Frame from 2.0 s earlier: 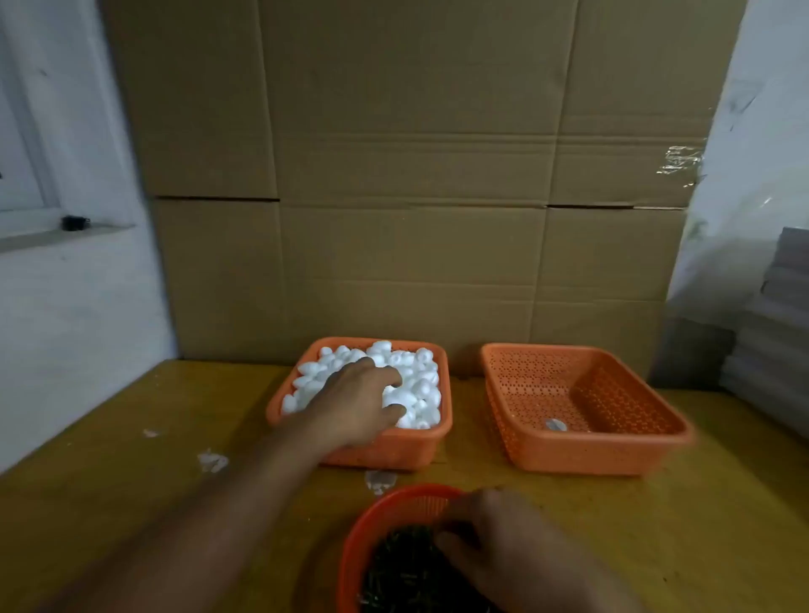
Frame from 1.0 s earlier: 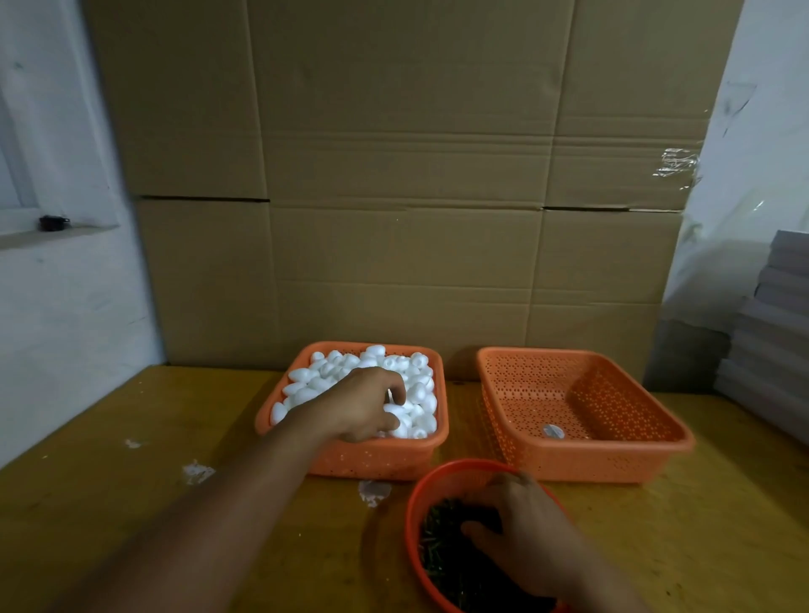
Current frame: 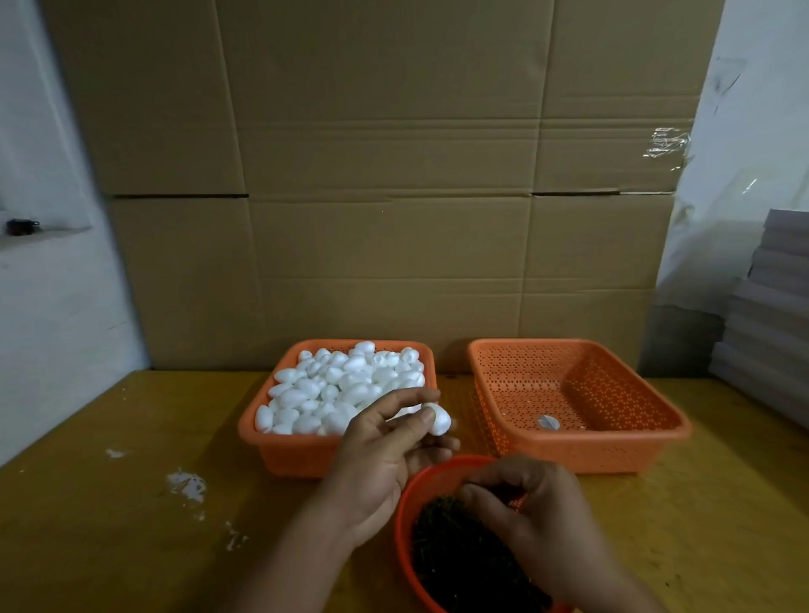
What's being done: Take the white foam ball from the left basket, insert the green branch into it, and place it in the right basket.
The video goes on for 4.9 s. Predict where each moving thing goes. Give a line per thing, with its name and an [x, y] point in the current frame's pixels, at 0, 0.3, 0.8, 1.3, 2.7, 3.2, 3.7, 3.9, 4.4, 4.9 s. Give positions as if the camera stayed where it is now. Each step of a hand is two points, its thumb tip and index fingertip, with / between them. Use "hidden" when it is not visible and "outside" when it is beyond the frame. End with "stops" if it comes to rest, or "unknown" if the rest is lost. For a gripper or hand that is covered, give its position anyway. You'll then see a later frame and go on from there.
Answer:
white foam ball: [436, 420] [444, 432] [450, 450] [449, 454] [455, 459] [472, 437] [474, 438] [516, 401] [533, 408] hidden
green stem: hidden [487, 474] [494, 445] [489, 450] [470, 466] [483, 464] [483, 468] [519, 425] hidden hidden
left hand: [436, 416]/[443, 398] [443, 411]/[451, 426] [453, 423]/[463, 449] [451, 425]/[460, 451] [466, 424]/[458, 459] [488, 453]/[486, 443] [487, 445]/[490, 438] [458, 423]/[474, 437] [425, 402]/[451, 451] [434, 422]/[424, 475]
right hand: [459, 496]/[449, 489] [494, 465]/[490, 467] [506, 455]/[490, 448] [503, 453]/[487, 455] [476, 469]/[470, 459] [478, 468]/[468, 462] [480, 471]/[467, 478] [515, 424]/[513, 426] [530, 409]/[552, 407] [533, 413]/[538, 413]

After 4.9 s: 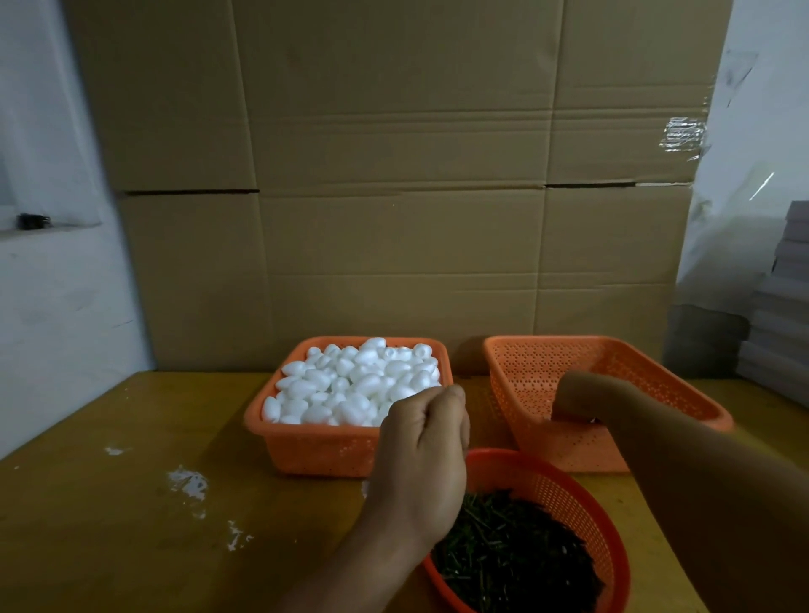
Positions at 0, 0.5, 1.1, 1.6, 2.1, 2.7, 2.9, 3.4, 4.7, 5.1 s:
white foam ball: hidden hidden hidden hidden [410, 368] [470, 433] [473, 428] [485, 432] [488, 449] [491, 451]
left hand: [460, 395]/[451, 451] [438, 415]/[441, 411] [391, 384]/[397, 384] [385, 394]/[411, 397] [408, 370]/[416, 367] [468, 428]/[491, 412] [483, 447]/[497, 410] [498, 439]/[502, 419] [487, 419]/[496, 457] [494, 425]/[499, 459]
right hand: [556, 408]/[561, 410] [557, 366]/[548, 367] [547, 461]/[525, 429] [538, 470]/[519, 444] [538, 471]/[518, 444] [496, 533]/[516, 525] [497, 555]/[513, 536] [504, 535]/[499, 526] [517, 477]/[511, 468] [514, 474]/[516, 474]

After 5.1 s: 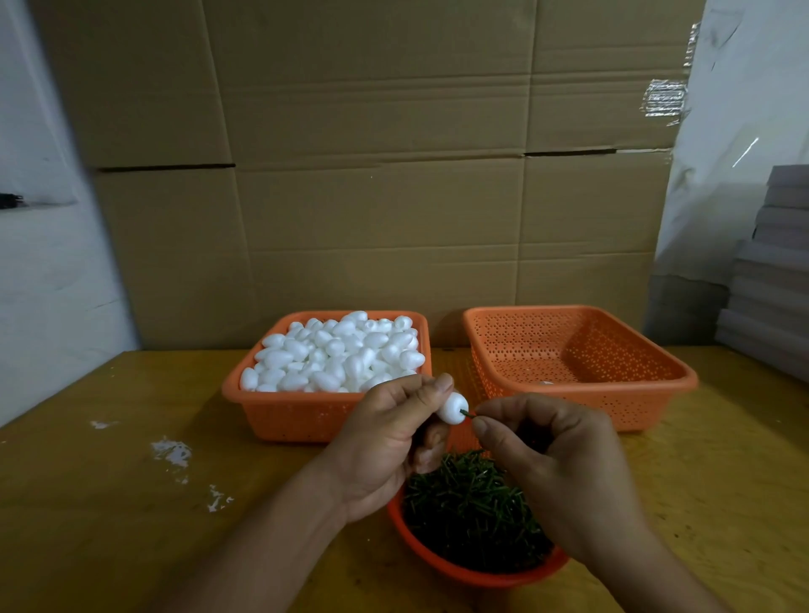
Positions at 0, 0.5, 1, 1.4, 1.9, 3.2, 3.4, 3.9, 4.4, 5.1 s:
white foam ball: [453, 407] [458, 411] [461, 399] [464, 397] [466, 391] [478, 379] [521, 324] hidden hidden hidden
green stem: [469, 415] [472, 421] [477, 420] [477, 418] [480, 414] [491, 404] [535, 341] hidden hidden hidden
left hand: [454, 382]/[461, 415] [468, 394]/[463, 413] [465, 415]/[478, 405] [469, 410]/[481, 404] [470, 403]/[481, 399] [469, 377]/[469, 352] [410, 342]/[423, 358] [363, 343]/[359, 367] [349, 324]/[341, 360] [421, 348]/[402, 354]
right hand: [472, 427]/[473, 426] [471, 432]/[466, 427] [474, 426]/[474, 431] [474, 424]/[475, 433] [477, 422]/[477, 427] [490, 410]/[487, 418] [530, 344]/[533, 352] [537, 370]/[544, 370] [539, 349]/[546, 358] [508, 442]/[492, 413]

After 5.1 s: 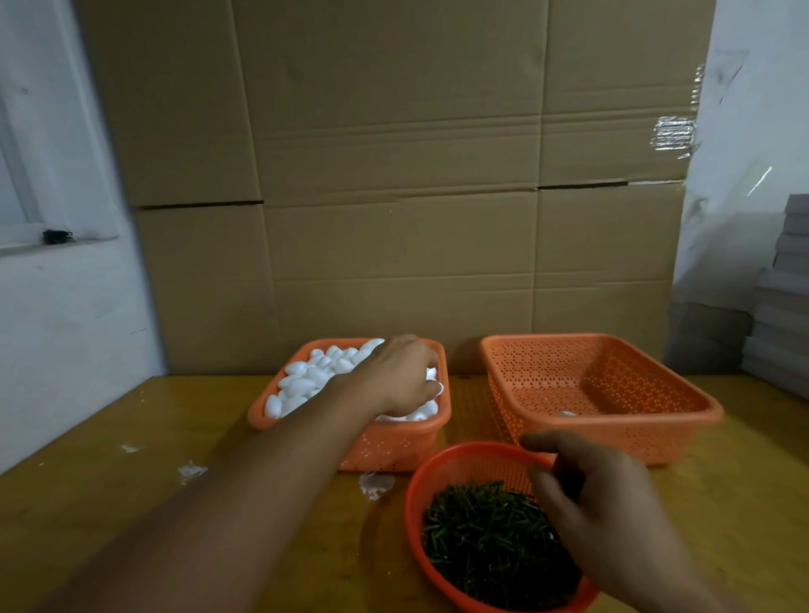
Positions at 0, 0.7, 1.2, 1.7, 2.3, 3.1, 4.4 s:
white foam ball: hidden [426, 366] [450, 416] [466, 431] [449, 432] [460, 449] [495, 438]
green stem: hidden hidden hidden hidden [496, 468] [484, 452] [507, 454]
left hand: [439, 377]/[421, 383] [426, 366]/[433, 363] [443, 408]/[462, 395] [470, 427]/[484, 431] [454, 394]/[479, 445] [467, 402]/[470, 446] [495, 421]/[502, 442]
right hand: [528, 475]/[511, 444] [512, 491]/[502, 453] [459, 542]/[487, 517] [486, 524]/[492, 523] [498, 469]/[509, 469] [505, 469]/[496, 465] [501, 463]/[499, 468]

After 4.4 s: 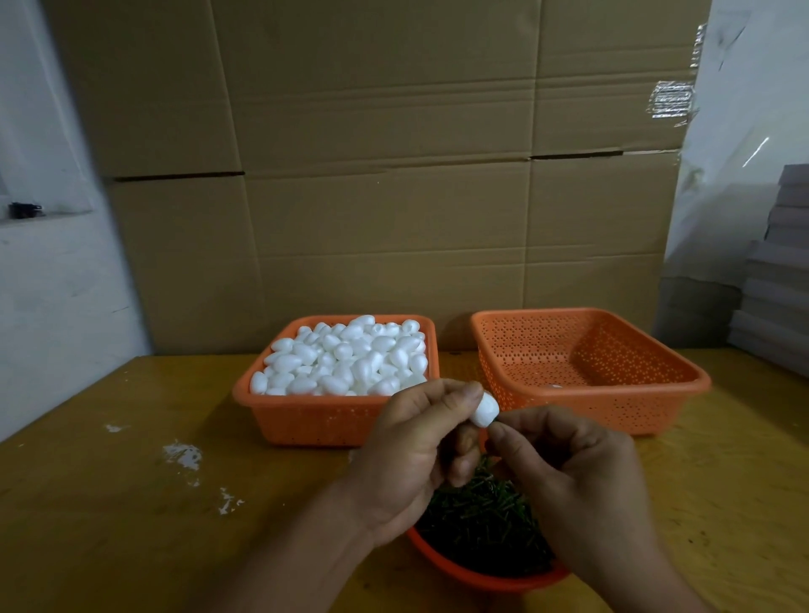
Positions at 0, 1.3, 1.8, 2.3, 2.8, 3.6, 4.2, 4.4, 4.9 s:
white foam ball: [483, 408] [480, 402] [491, 387] [523, 367] hidden hidden hidden hidden hidden
green stem: [496, 425] [490, 424] [501, 409] hidden hidden hidden hidden hidden hidden
white foam ball: hidden hidden hidden hidden hidden hidden hidden [396, 354] [439, 409]
left hand: [483, 391]/[491, 413] [492, 400]/[496, 419] [491, 383]/[503, 399] [375, 348]/[372, 404] [362, 369]/[360, 383] [385, 388]/[405, 379] [378, 374]/[387, 375] [402, 365]/[402, 358] [439, 418]/[447, 375]
right hand: [489, 433]/[487, 438] [490, 434]/[482, 437] [503, 417]/[497, 421] [516, 368]/[546, 371] [543, 371]/[550, 377] [501, 427]/[499, 413] [481, 448]/[480, 434] [475, 468]/[475, 461] [463, 517]/[469, 488]

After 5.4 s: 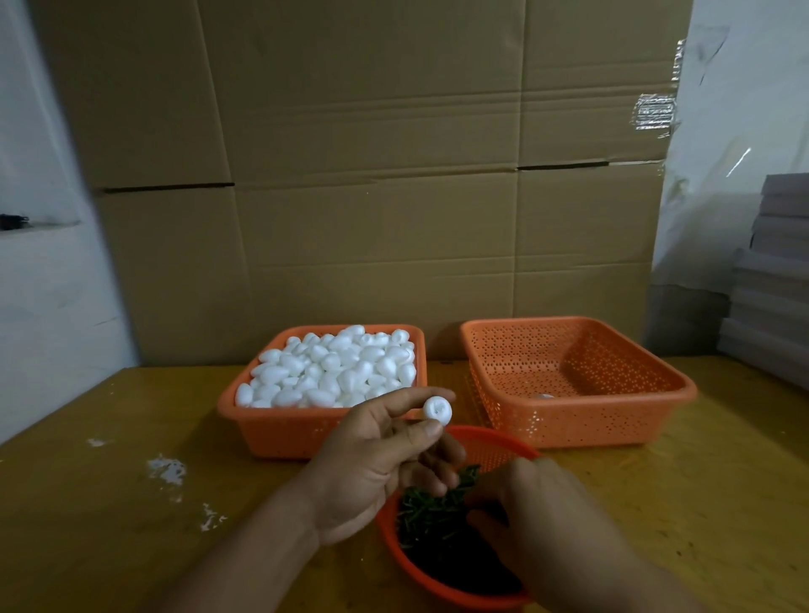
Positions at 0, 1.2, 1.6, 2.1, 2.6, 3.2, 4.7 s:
white foam ball: [437, 411] [444, 435] [446, 431] [444, 421] [444, 425] [444, 424] [523, 396]
left hand: [445, 429]/[460, 400] [455, 445]/[453, 427] [450, 440]/[461, 427] [449, 418]/[460, 419] [446, 426]/[455, 424] [445, 427]/[459, 424] [371, 373]/[398, 401]
right hand: [462, 502]/[460, 496] [484, 442]/[485, 405] [470, 447]/[469, 424] [462, 443]/[460, 439] [463, 446]/[459, 452] [470, 448]/[459, 436] [531, 385]/[544, 383]

